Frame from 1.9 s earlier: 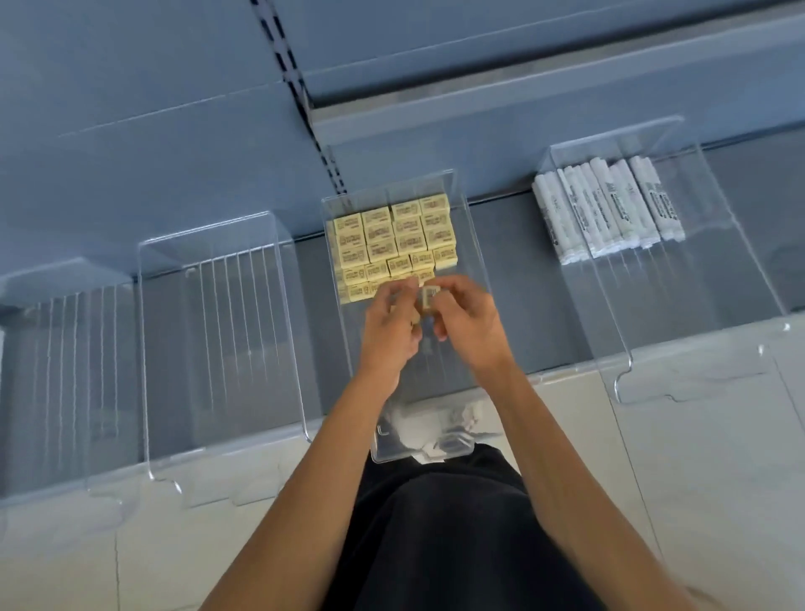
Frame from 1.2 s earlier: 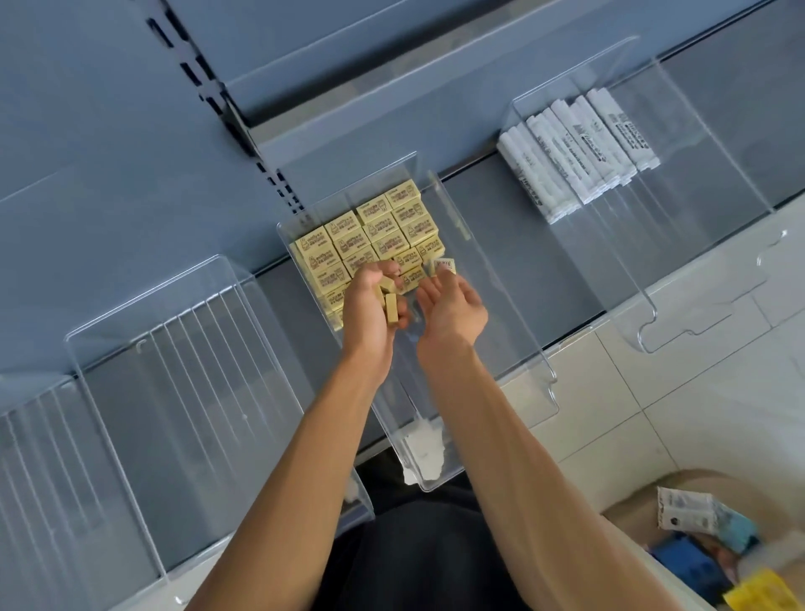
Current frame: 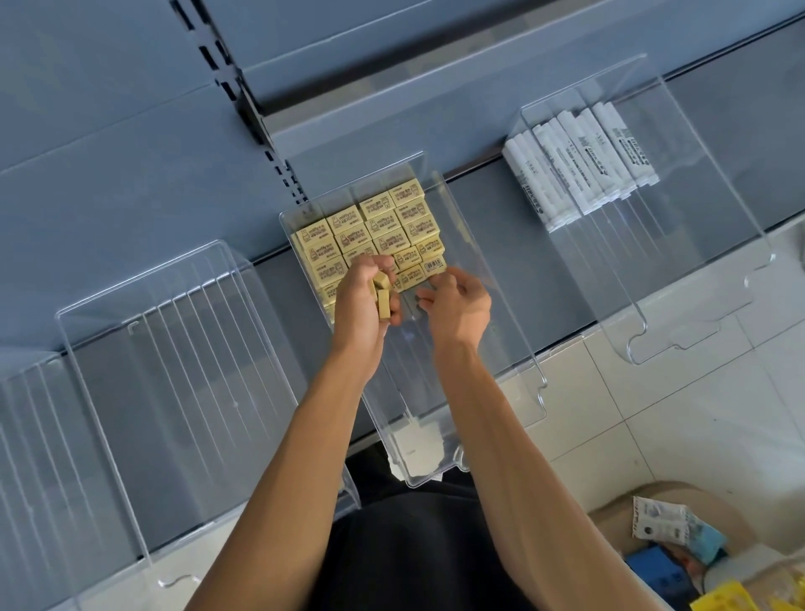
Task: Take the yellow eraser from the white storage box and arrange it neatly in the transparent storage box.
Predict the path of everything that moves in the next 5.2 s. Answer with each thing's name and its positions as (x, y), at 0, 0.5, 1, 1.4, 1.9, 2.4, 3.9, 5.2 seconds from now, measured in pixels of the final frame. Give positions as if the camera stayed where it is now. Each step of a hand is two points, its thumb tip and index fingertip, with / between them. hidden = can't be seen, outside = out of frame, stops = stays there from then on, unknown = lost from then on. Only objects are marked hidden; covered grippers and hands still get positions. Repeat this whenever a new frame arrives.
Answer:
yellow eraser: (381, 280) (402, 301) (416, 317) (393, 305) (350, 305) (346, 307) stops
yellow eraser: hidden hidden hidden hidden hidden hidden (440, 325) (399, 301)
left hand: (379, 270)/(393, 266) (393, 297)/(398, 297) (373, 321)/(400, 318) (326, 322)/(343, 336) (298, 298)/(315, 301) (292, 296)/(312, 295) (422, 321)/(431, 317) (382, 305)/(403, 292)
right hand: (449, 284)/(440, 274) (416, 318)/(415, 307) (416, 316)/(412, 311) (398, 303)/(408, 295) (354, 305)/(362, 302) (349, 307)/(354, 306) (452, 313)/(442, 320) (446, 272)/(438, 277)

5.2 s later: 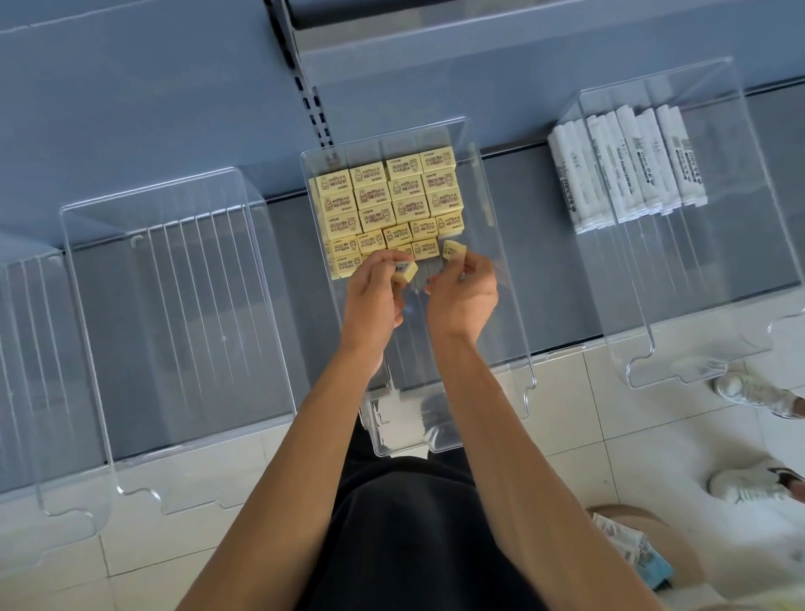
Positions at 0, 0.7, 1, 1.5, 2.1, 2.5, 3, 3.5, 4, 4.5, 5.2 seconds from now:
yellow eraser: (405, 271) (405, 269) (402, 270) (400, 269) (421, 270) (433, 294) (400, 300) (391, 264) (396, 255) stops
yellow eraser: hidden hidden hidden hidden hidden hidden hidden (295, 317) (323, 287) (410, 295) (431, 253)
left hand: (387, 271)/(411, 262) (387, 273)/(412, 264) (385, 272)/(408, 263) (384, 271)/(406, 260) (411, 266)/(410, 261) (420, 287)/(422, 279) (391, 305)/(387, 292) (312, 322)/(321, 298) (347, 290)/(326, 263) (417, 302)/(410, 280) (383, 275)/(393, 254)
right hand: (459, 253)/(450, 256) (458, 251)/(434, 263) (459, 248)/(439, 266) (452, 281)/(465, 255) (462, 289)/(449, 266) (451, 292)/(441, 297) (411, 303)/(410, 292) (389, 262)/(398, 264) (383, 258)/(383, 258) (416, 291)/(406, 294) (426, 252)/(428, 251)

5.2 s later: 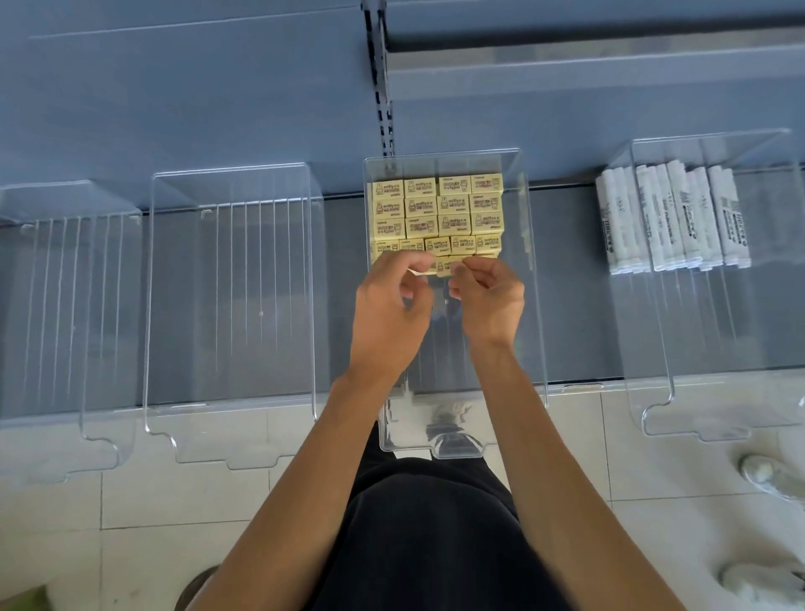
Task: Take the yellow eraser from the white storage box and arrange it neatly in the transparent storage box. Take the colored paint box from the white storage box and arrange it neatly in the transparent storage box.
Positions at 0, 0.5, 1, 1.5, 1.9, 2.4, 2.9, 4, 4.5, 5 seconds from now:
yellow eraser: (464, 265) (455, 259) (464, 308) hidden hidden hidden hidden hidden hidden hidden
left hand: (417, 276)/(429, 259) (386, 282)/(393, 259) (315, 322)/(313, 283) outside outside outside outside outside outside outside
right hand: (459, 265)/(461, 264) (441, 261)/(440, 262) (348, 307)/(344, 284) outside outside outside outside outside outside outside

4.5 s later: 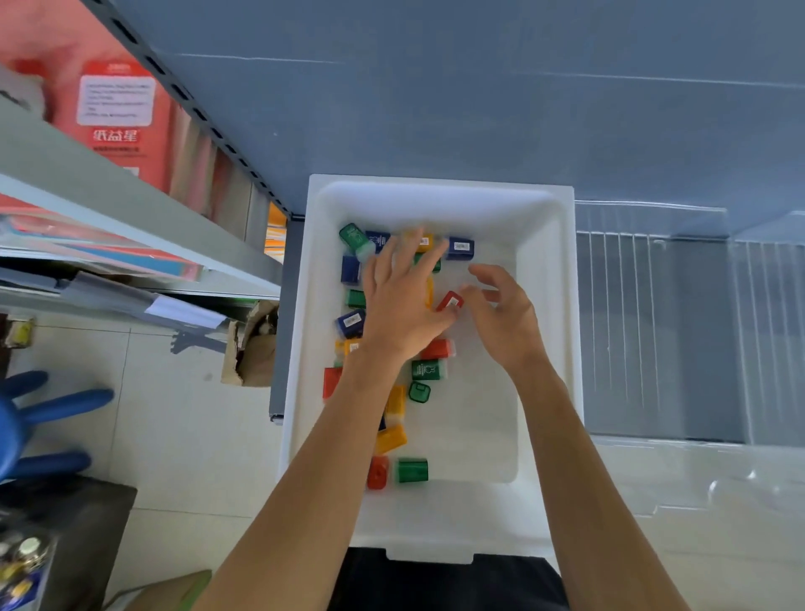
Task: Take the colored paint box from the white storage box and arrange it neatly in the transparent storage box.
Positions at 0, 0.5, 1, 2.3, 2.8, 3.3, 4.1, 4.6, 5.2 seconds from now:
red paint box: (449, 302) (449, 302) (435, 311) (445, 319) (440, 329) (449, 331) (463, 334) (452, 343) (432, 361)
dark blue paint box: (460, 248) (459, 252) (449, 295) (436, 312) (433, 332) (436, 325) (454, 332) (439, 330) (387, 350)
green paint box: (435, 265) hidden hidden hidden (405, 307) hidden hidden hidden hidden
yellow paint box: (425, 242) hidden hidden hidden hidden hidden hidden hidden (409, 372)
left hand: (459, 296)/(443, 234) (461, 295)/(448, 243) (444, 308)/(439, 273) (451, 324)/(440, 310) (442, 340)/(433, 320) (440, 334)/(430, 307) (468, 340)/(448, 312) (459, 341)/(453, 325) (435, 351)/(429, 336)
right hand: (466, 285)/(467, 263) (483, 276)/(481, 257) (478, 277)/(476, 259) (476, 283)/(470, 267) (479, 300)/(473, 285) (479, 305)/(470, 287) (483, 298)/(473, 281) (486, 303)/(474, 288) (463, 375)/(449, 359)

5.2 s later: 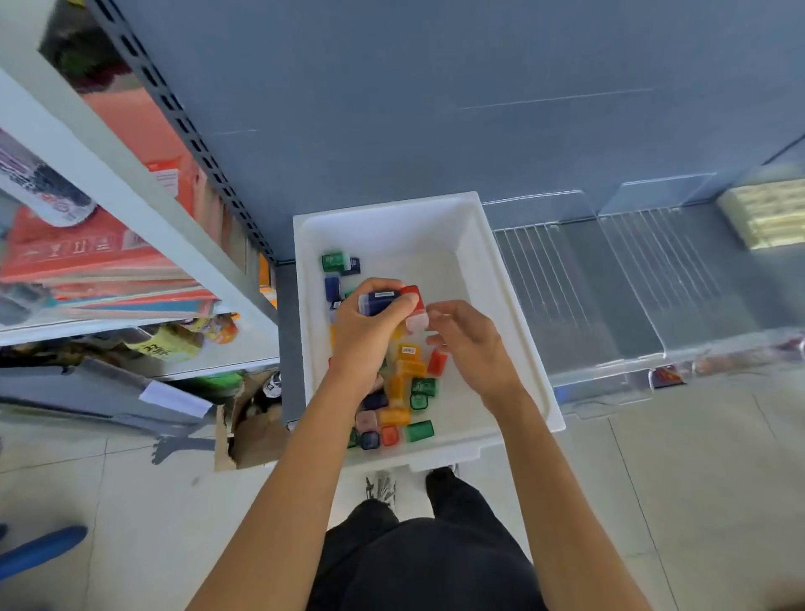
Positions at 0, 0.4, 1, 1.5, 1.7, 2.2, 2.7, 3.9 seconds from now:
red paint box: (411, 302) (523, 336) outside outside outside outside (738, 218) (626, 210)
dark blue paint box: (377, 302) (480, 313) (733, 410) outside outside (803, 287) (721, 227) (652, 212)
yellow paint box: (398, 333) (497, 352) (745, 457) outside outside (800, 307) (728, 247) (665, 228)
left hand: (412, 294)/(405, 282) (526, 308)/(522, 303) (792, 417)/(787, 420) outside outside outside (718, 217)/(736, 215) (661, 196)/(659, 201)
right hand: (437, 313)/(425, 310) (526, 346)/(523, 314) outside outside outside outside (743, 215)/(734, 208) (624, 216)/(635, 210)

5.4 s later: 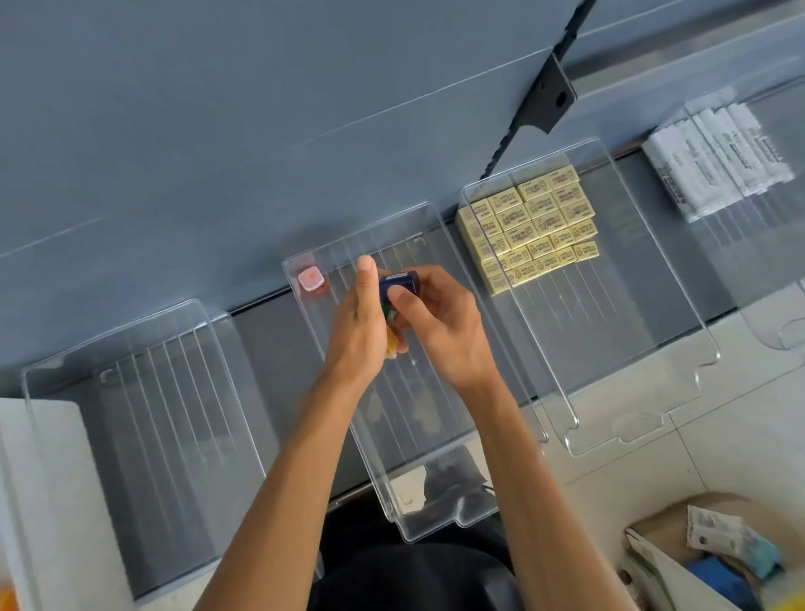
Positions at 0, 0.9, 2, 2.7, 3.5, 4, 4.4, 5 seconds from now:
dark blue paint box: (399, 287) (394, 271) (344, 268) (332, 271) stops
green paint box: (386, 310) (350, 287) (296, 293) (276, 294) (327, 282) (383, 294) (396, 286) (386, 267)
yellow paint box: (391, 343) (366, 328) hidden (311, 326) (349, 332) (379, 337) (389, 328) (381, 331)
left hand: (365, 256)/(411, 290) (350, 264)/(366, 275) (305, 293)/(300, 265) (282, 295)/(281, 272) (307, 272)/(333, 266) (361, 268)/(383, 287) (366, 272)/(391, 280) (377, 279)/(376, 276)
right hand: (393, 287)/(391, 285) (389, 275)/(392, 262) (330, 279)/(352, 260) (331, 285)/(340, 271) (367, 272)/(357, 274) (399, 278)/(393, 288) (416, 273)/(402, 267) (401, 272)/(396, 253)

